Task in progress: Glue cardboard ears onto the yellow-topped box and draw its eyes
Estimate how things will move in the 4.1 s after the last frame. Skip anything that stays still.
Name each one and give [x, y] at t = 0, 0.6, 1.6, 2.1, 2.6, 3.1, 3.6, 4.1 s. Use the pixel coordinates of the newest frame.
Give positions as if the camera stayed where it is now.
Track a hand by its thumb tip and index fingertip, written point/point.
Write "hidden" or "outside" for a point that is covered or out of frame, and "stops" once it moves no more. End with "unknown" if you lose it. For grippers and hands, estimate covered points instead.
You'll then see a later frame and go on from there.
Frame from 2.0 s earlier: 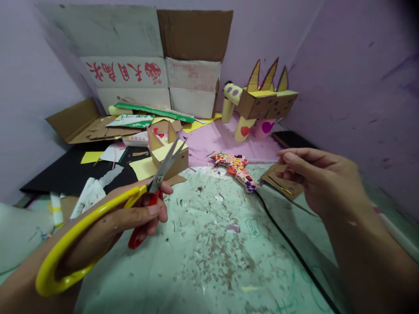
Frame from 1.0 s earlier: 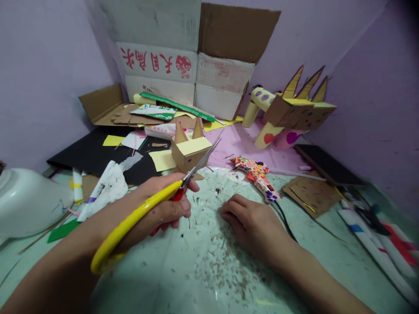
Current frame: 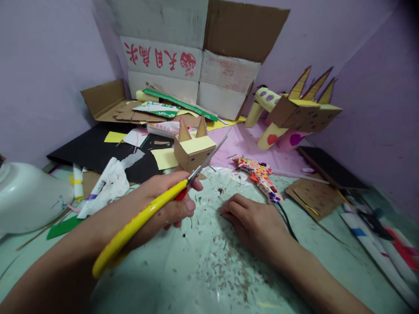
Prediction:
scissors with red and yellow handles: [180, 188] [180, 189] [181, 187] [183, 189] [193, 195] [203, 206] stops
left hand: [195, 203]/[201, 189] [197, 204]/[201, 189] [198, 202]/[200, 189] [196, 203]/[199, 191] [208, 211]/[210, 194] [220, 219]/[220, 199] [220, 217]/[217, 198] [225, 219]/[218, 198]
right hand: [229, 213]/[223, 217] [227, 214]/[222, 215] [228, 212]/[222, 215] [234, 214]/[226, 216] [226, 210]/[228, 218] [218, 212]/[224, 224] [220, 216]/[221, 228] [222, 223]/[221, 226]

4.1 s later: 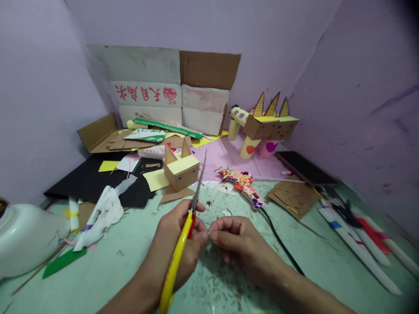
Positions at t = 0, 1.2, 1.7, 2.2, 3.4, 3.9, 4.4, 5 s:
scissors with red and yellow handles: [191, 220] [197, 228] [197, 227] [205, 235] [206, 236] hidden hidden [192, 222]
tiny cardboard piece: [208, 231] [209, 238] [214, 229] hidden hidden hidden [232, 208] [231, 206]
left hand: [210, 231]/[203, 212] [209, 238]/[210, 218] [205, 231]/[210, 218] [197, 248]/[206, 209] [195, 244]/[208, 212] unknown
right hand: [207, 235]/[208, 238] [209, 240]/[210, 246] [216, 232]/[214, 235] [240, 200]/[239, 216] [232, 209]/[231, 219] [231, 210]/[233, 219] [234, 207]/[228, 218] [234, 203]/[228, 213]

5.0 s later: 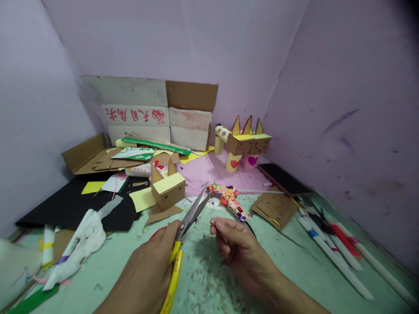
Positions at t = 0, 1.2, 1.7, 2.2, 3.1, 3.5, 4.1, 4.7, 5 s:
scissors with red and yellow handles: [177, 243] [192, 255] [192, 255] [185, 247] [192, 254] [192, 255] [175, 244] [165, 239] [168, 242]
tiny cardboard piece: [213, 223] hidden hidden [218, 223] hidden hidden [215, 222] [200, 243] [196, 245]
left hand: [174, 253]/[187, 225] [176, 265]/[192, 233] [175, 265]/[192, 233] [178, 257]/[190, 226] [173, 263]/[191, 232] [173, 261]/[191, 232] [179, 241]/[185, 227] [189, 240]/[180, 224] [186, 241]/[182, 225]
right hand: [215, 221]/[211, 230] [221, 227]/[222, 239] [220, 228]/[217, 235] [221, 220]/[223, 230] [220, 224]/[220, 231] [222, 225]/[222, 234] [217, 220]/[216, 234] [201, 243]/[197, 240] [196, 249]/[194, 246]

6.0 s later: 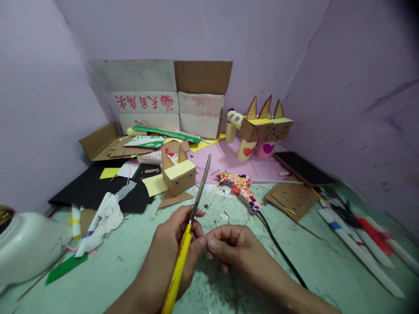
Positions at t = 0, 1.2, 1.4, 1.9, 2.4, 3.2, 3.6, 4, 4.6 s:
scissors with red and yellow handles: [189, 229] [187, 228] [192, 227] [197, 232] [197, 233] [198, 234] [197, 234] [194, 233] [187, 224]
tiny cardboard piece: [206, 242] [211, 237] [223, 225] hidden hidden hidden hidden [236, 220] [231, 220]
left hand: [208, 236]/[205, 219] [201, 223]/[202, 214] [185, 236]/[202, 206] [177, 237]/[203, 214] [177, 234]/[204, 216] [177, 235]/[204, 216] [178, 236]/[204, 218] [193, 237]/[208, 220] [202, 230]/[208, 208]
right hand: [204, 239]/[205, 253] [207, 240]/[210, 237] [221, 229]/[222, 227] [240, 228]/[235, 220] [242, 232]/[233, 222] [241, 234]/[234, 225] [241, 234]/[234, 225] [237, 224]/[237, 223] [234, 227]/[229, 221]

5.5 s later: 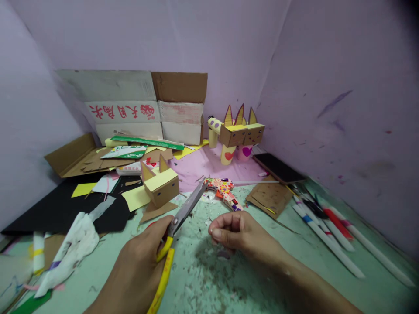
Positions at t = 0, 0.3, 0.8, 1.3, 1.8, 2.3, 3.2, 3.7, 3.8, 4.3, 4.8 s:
scissors with red and yellow handles: [169, 237] [169, 238] [169, 238] [181, 246] [184, 247] [184, 248] hidden hidden hidden [185, 245] [188, 247]
tiny cardboard piece: [211, 233] [212, 234] [210, 233] hidden hidden hidden [218, 213] [216, 212] [217, 213] hidden hidden
left hand: [177, 244]/[185, 220] [175, 246]/[185, 223] [174, 247]/[181, 239] [173, 259]/[189, 228] [160, 267]/[187, 228] [169, 259]/[188, 227] unknown
right hand: [207, 236]/[211, 237] [207, 233]/[213, 237] [206, 239]/[208, 236] [209, 232]/[211, 233] [216, 229]/[216, 228] [212, 230]/[212, 229] [217, 216]/[215, 219] [218, 213]/[217, 219] [218, 212]/[216, 219] [219, 210]/[223, 222] [211, 220]/[213, 231]

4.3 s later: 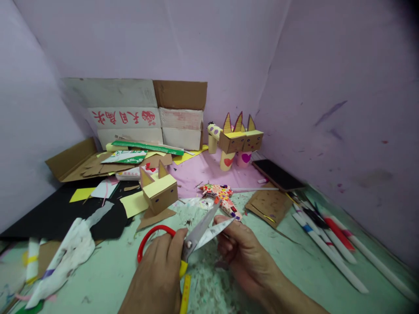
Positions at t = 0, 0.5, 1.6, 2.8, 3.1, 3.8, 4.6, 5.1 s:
scissors with red and yellow handles: [183, 255] [185, 257] [186, 259] [129, 233] [116, 226] [117, 229] stops
left hand: [167, 266]/[185, 232] [168, 268]/[187, 234] [178, 268]/[188, 234] unknown
right hand: [217, 218]/[221, 232] [209, 229]/[210, 240] [209, 232]/[211, 243] [213, 222]/[209, 219] [210, 224]/[211, 211] [223, 208]/[236, 183] [223, 214]/[217, 196] [226, 207]/[231, 186]

